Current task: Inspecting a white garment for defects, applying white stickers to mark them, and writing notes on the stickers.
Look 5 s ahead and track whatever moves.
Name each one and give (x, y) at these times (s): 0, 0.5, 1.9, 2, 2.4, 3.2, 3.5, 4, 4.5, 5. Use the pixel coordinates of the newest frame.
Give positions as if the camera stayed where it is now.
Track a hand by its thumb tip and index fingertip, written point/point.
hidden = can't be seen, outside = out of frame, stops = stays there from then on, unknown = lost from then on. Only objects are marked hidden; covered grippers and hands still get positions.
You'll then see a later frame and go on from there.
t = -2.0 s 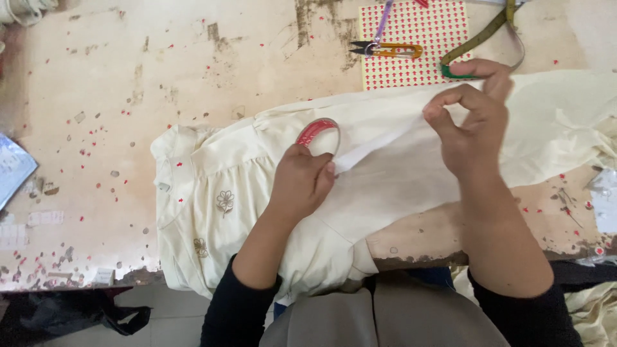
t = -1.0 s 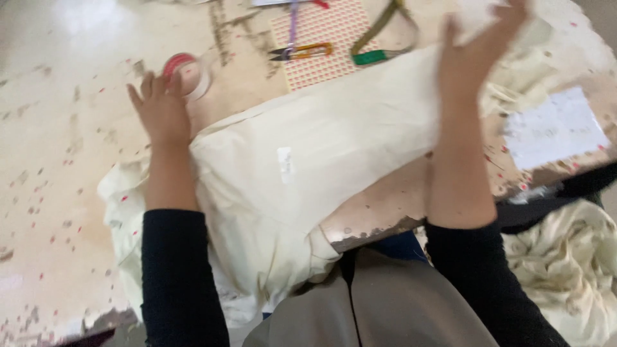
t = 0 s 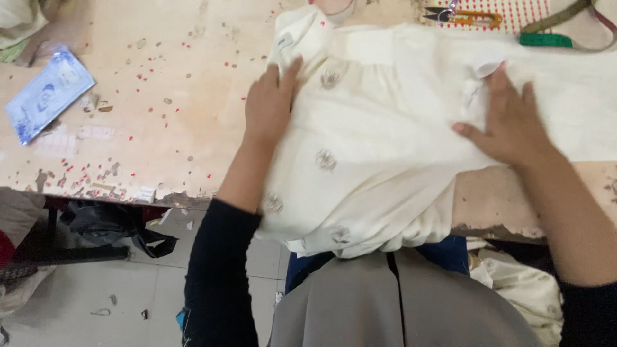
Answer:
long white tape strip: (487, 70) (418, 90) (315, 176) (312, 179) (318, 203) (329, 163) (330, 163) (326, 160) (327, 157) (325, 163)
white embroidered garment: (371, 140) (379, 143) (378, 132) (378, 132) (378, 132) (378, 132) (378, 132) (378, 132) (378, 132) (391, 148)
left hand: (286, 87)/(295, 58) (323, 177)/(316, 142) (329, 201)/(321, 169) (327, 191)/(324, 181) (317, 187)/(307, 205) (318, 191)/(313, 175) (321, 188)/(315, 184) (322, 184)/(312, 175) (319, 198)/(323, 178) (308, 193)/(297, 175)
right hand: (453, 125)/(498, 64) (391, 157)/(412, 103) (330, 218)/(313, 152) (328, 224)/(310, 160) (331, 191)/(325, 163) (339, 127)/(337, 130) (341, 129)/(335, 124) (334, 133)/(329, 126) (334, 122)/(339, 112) outside

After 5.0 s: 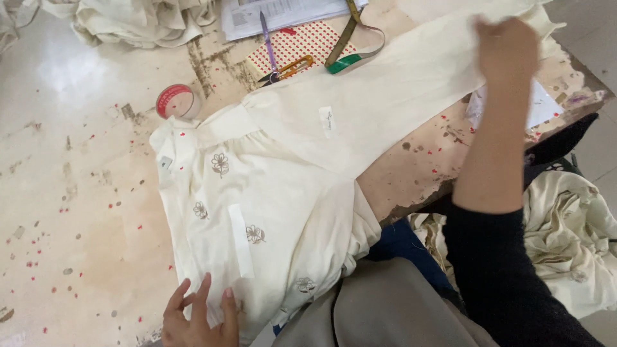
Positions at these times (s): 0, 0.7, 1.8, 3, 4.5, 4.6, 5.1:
white embroidered garment: (284, 198) (254, 208) (241, 217) (240, 218) (250, 207) (251, 207) (256, 206)
left hand: (224, 287)/(206, 277) (253, 258)/(216, 234) (242, 245)/(234, 228) (286, 272)/(292, 257) (271, 244)/(278, 231) (272, 261)/(286, 248) (271, 266)/(274, 254)
right hand: (476, 17)/(490, 42) (314, 225)/(298, 223) (301, 159)/(285, 148) (316, 257)/(300, 268) (315, 229)/(292, 231) (314, 228)/(290, 224) (317, 272)/(312, 218)

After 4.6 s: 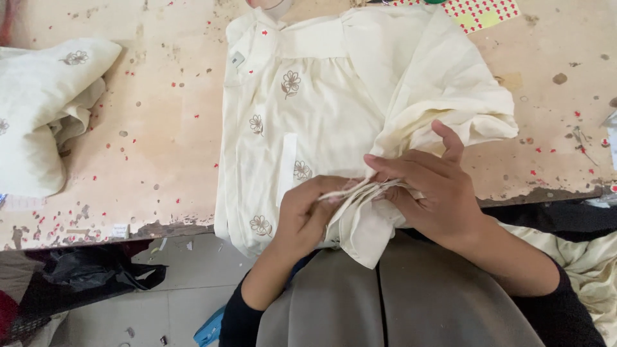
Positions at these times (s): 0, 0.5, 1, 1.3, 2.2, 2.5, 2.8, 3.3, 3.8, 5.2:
left hand: (334, 193)/(355, 185) (328, 197)/(338, 186) (309, 189)/(317, 181) (311, 184)/(321, 181) (355, 203)/(348, 187) (336, 197)/(325, 170) (364, 213)/(308, 131) (324, 183)/(319, 149) (348, 230)/(298, 159) (325, 207)/(329, 227)
right hand: (391, 176)/(371, 161) (380, 222)/(398, 164) (392, 192)/(406, 173) (430, 141)/(423, 157) (372, 237)/(358, 166) (402, 193)/(420, 190) (409, 170)/(420, 172) (415, 177)/(417, 173) (432, 191)/(436, 177) (424, 198)/(427, 217)

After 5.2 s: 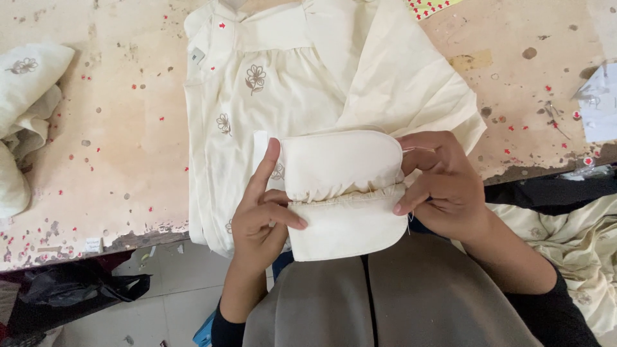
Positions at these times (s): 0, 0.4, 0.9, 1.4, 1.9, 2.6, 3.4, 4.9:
white embroidered garment: (313, 120) (309, 119) (312, 119) (313, 119) (311, 125) (311, 131) (296, 135) (337, 99)
left hand: (295, 208)/(300, 228) (299, 204)/(269, 153) (300, 207)/(286, 172) (300, 211)/(263, 159) (297, 222)/(306, 239) (304, 232)/(302, 247) (207, 199)/(214, 194) (328, 172)/(324, 116)
right hand: (394, 190)/(397, 211) (395, 193)/(399, 213) (395, 197)/(412, 187) (403, 201)/(455, 187) (398, 218)/(403, 227) (411, 230)/(443, 191) unknown

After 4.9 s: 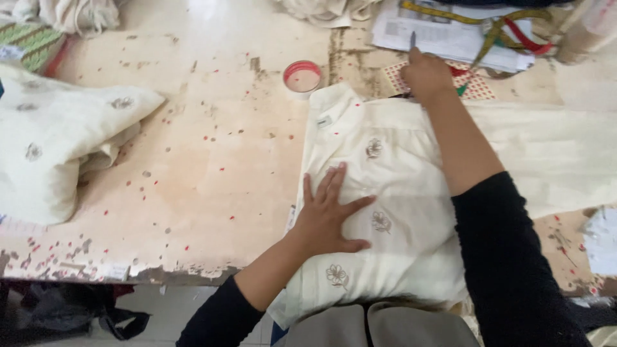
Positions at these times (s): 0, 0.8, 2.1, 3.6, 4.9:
white embroidered garment: (395, 193) (376, 155) stops
purple pen with silver ornament: (414, 46) (410, 203) (401, 220) (405, 210) (406, 207)
left hand: (369, 249)/(373, 200) (368, 244)/(372, 188) (355, 253)/(370, 184) stops
right hand: (414, 81)/(415, 78) (370, 206)/(378, 204) (355, 222)/(372, 225) (359, 207)/(381, 214) (362, 203)/(380, 210)

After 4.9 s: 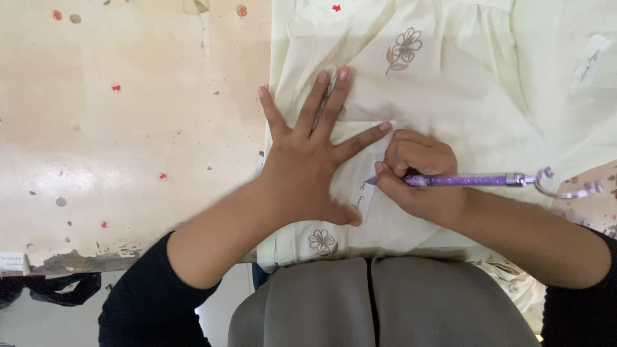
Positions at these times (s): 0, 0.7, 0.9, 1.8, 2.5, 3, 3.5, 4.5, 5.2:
purple pen with silver ornament: (458, 180) (472, 151) (463, 154) (466, 155) (468, 151) (467, 146) (474, 127) (473, 129) (479, 123)
right hand: (375, 160)/(409, 180) (373, 153)/(416, 167) (377, 147)/(413, 163) (383, 139)/(415, 158) (388, 132)/(418, 152) (384, 131)/(416, 152) (388, 119)/(420, 143) (394, 118)/(422, 139) (396, 114)/(426, 135)

